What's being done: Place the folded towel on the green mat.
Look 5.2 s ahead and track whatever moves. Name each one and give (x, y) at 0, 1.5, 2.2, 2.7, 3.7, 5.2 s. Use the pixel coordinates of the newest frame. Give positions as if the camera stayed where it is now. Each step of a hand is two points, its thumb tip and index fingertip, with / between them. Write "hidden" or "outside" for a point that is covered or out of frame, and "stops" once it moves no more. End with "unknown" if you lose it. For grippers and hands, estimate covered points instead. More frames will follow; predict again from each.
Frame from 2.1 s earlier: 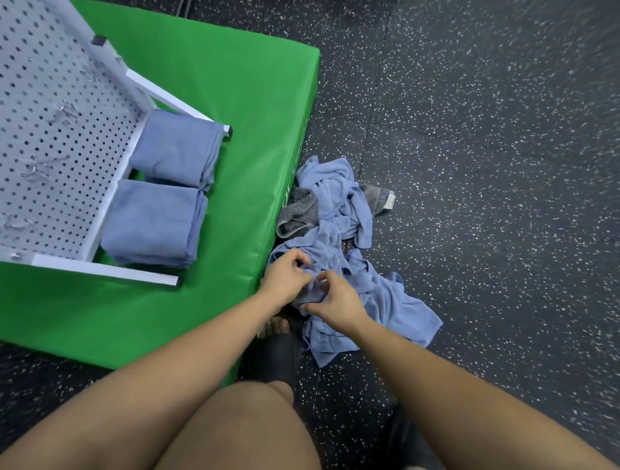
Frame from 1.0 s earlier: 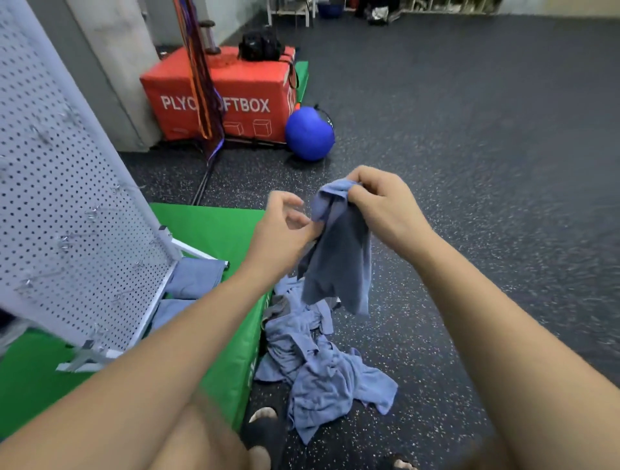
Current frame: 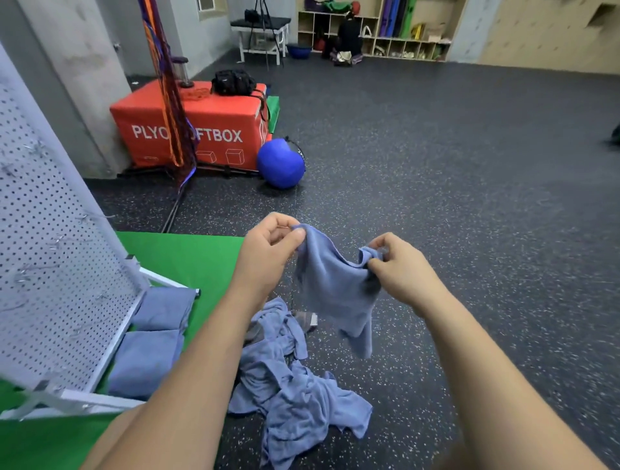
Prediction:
blue towel: (339, 286) (351, 277) (330, 290) (329, 299) (313, 323) (318, 294)
left hand: (300, 234)/(300, 232) (296, 262)/(292, 262) (258, 225)/(258, 233) (279, 237)/(273, 250) (317, 248)/(320, 245) (278, 228)/(280, 220)
right hand: (372, 257)/(368, 254) (410, 205)/(407, 209) (401, 215)/(409, 223) (392, 226)/(391, 234) (332, 252)/(324, 255) (342, 229)/(347, 234)

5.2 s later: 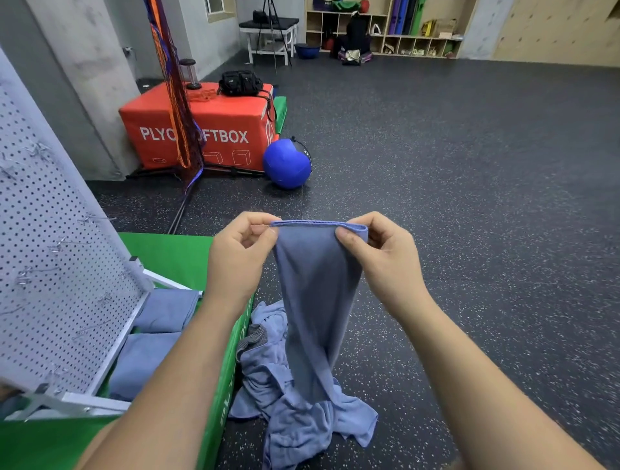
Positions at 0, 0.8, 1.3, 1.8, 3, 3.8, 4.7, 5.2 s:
blue towel: (316, 300) (305, 310) (333, 312) (348, 305) (350, 265) (312, 310) (324, 319) (338, 284)
left hand: (274, 231)/(276, 223) (313, 253)/(304, 249) (322, 276)/(321, 266) (335, 273)/(333, 265) (270, 291)/(274, 288) (284, 290)/(284, 287) (281, 292)/(282, 287) (260, 284)/(264, 279)
right hand: (341, 233)/(346, 237) (322, 255)/(326, 252) (330, 241)/(332, 245) (346, 240)/(347, 244) (434, 197)/(432, 199) (347, 251)/(347, 230) (324, 284)/(327, 288) (368, 254)/(370, 261)

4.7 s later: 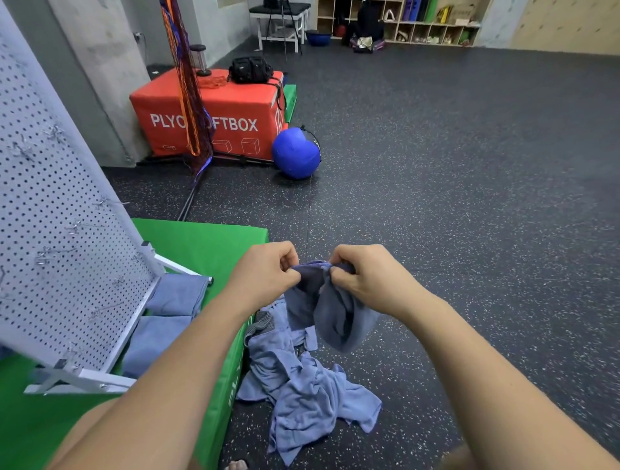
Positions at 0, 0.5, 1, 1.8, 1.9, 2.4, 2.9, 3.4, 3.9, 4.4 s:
blue towel: (334, 305) (350, 271) (364, 265) (367, 269) (368, 268) (369, 267) (367, 269) (373, 273) (332, 302) (315, 303)
left hand: (292, 277)/(293, 273) (272, 269)/(276, 265) (299, 263)/(304, 258) (291, 272)/(281, 283) (292, 265)/(284, 277) (285, 280)/(293, 275) (291, 258)/(281, 271) (311, 288)/(312, 274) (282, 259)/(280, 265) (310, 271)/(308, 267)
right hand: (336, 271)/(339, 274) (380, 242)/(382, 249) (407, 233)/(408, 243) (408, 236)/(412, 247) (409, 237)/(414, 248) (412, 236)/(413, 247) (409, 240)/(411, 251) (412, 244)/(411, 254) (393, 238)/(394, 239) (325, 269)/(342, 267)

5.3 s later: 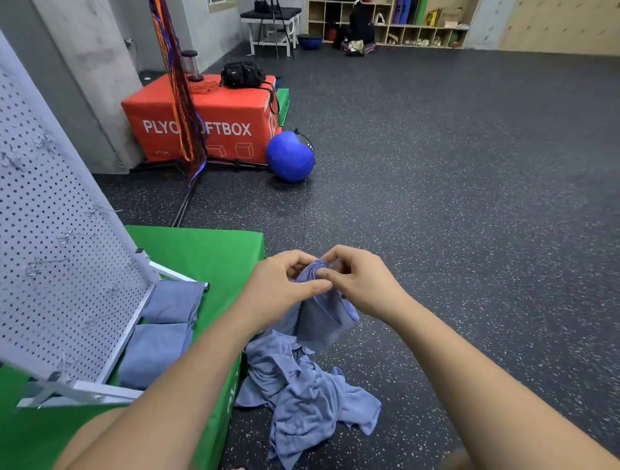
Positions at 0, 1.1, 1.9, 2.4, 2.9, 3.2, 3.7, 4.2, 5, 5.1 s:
blue towel: (320, 312) (318, 295) (322, 312) (346, 264) (342, 246) (331, 261) (317, 286) (321, 268) (283, 255) (278, 256)
left hand: (328, 287)/(320, 270) (294, 268)/(284, 264) (311, 305)/(310, 283) (287, 290)/(288, 287) (264, 235)/(265, 240) (275, 230)/(273, 240) (307, 246)/(304, 248) (297, 245)/(293, 229) (279, 236)/(277, 222) (275, 233)/(272, 221)
right hand: (319, 271)/(324, 271) (352, 269)/(346, 255) (322, 272)/(325, 270) (389, 218)/(392, 220) (415, 205)/(421, 212) (384, 219)/(394, 227) (316, 250)/(330, 255) (330, 261)/(327, 244) (311, 280)/(324, 268) (310, 286)/(319, 266)

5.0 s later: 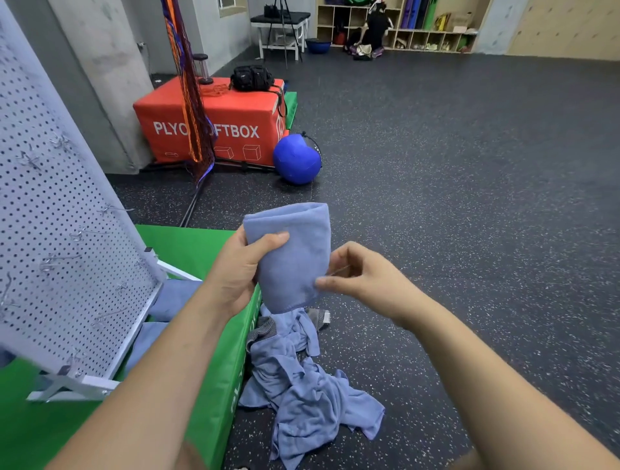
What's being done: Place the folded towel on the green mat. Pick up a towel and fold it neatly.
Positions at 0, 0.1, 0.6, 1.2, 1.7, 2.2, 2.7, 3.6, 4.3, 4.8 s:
blue towel: (291, 256) (286, 257) (296, 255) (293, 296) (221, 325) (183, 351) (179, 298) stops
blue towel with Yoga Fitness logo: hidden hidden hidden hidden hidden hidden hidden hidden (276, 357) (279, 340)
left hand: (287, 237)/(285, 224) (283, 235)/(280, 222) (288, 244)/(267, 230) (303, 277)/(298, 258) (224, 300)/(224, 287) (174, 335)/(168, 337) (166, 302)/(158, 299) (219, 328)/(218, 317) (269, 371)/(269, 347) (274, 336)/(270, 334)
right hand: (317, 282)/(330, 270) (316, 287)/(326, 267) (340, 271)/(346, 259) (315, 290)/(313, 265) (248, 321)/(249, 296) (196, 353)/(206, 341) (196, 299)/(205, 276) (253, 319)/(255, 317) (286, 367)/(288, 368) (295, 306)/(298, 307)

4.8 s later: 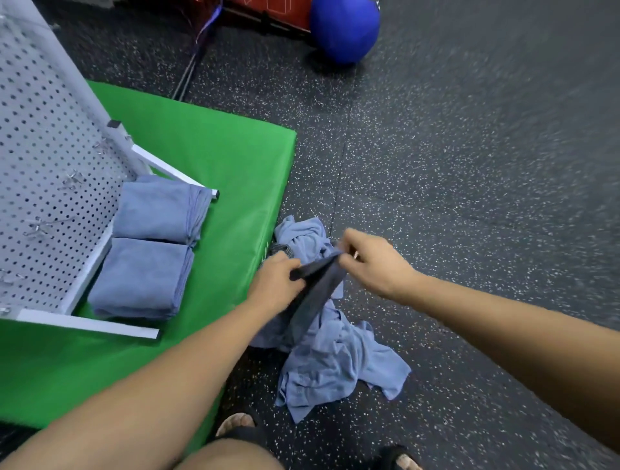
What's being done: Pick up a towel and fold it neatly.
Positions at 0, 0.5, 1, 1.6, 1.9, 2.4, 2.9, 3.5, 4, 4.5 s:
blue towel with Yoga Fitness logo: (310, 296) (372, 258) outside (541, 371) (513, 380) (533, 378) (560, 380) (567, 387) (573, 418) (530, 445)
left hand: (300, 283)/(295, 281) (328, 206)/(306, 211) (422, 65)/(398, 81) (405, 33)/(374, 86) (506, 101)/(456, 135) outside outside outside outside outside
right hand: (345, 256)/(349, 259) (477, 164)/(481, 179) unknown

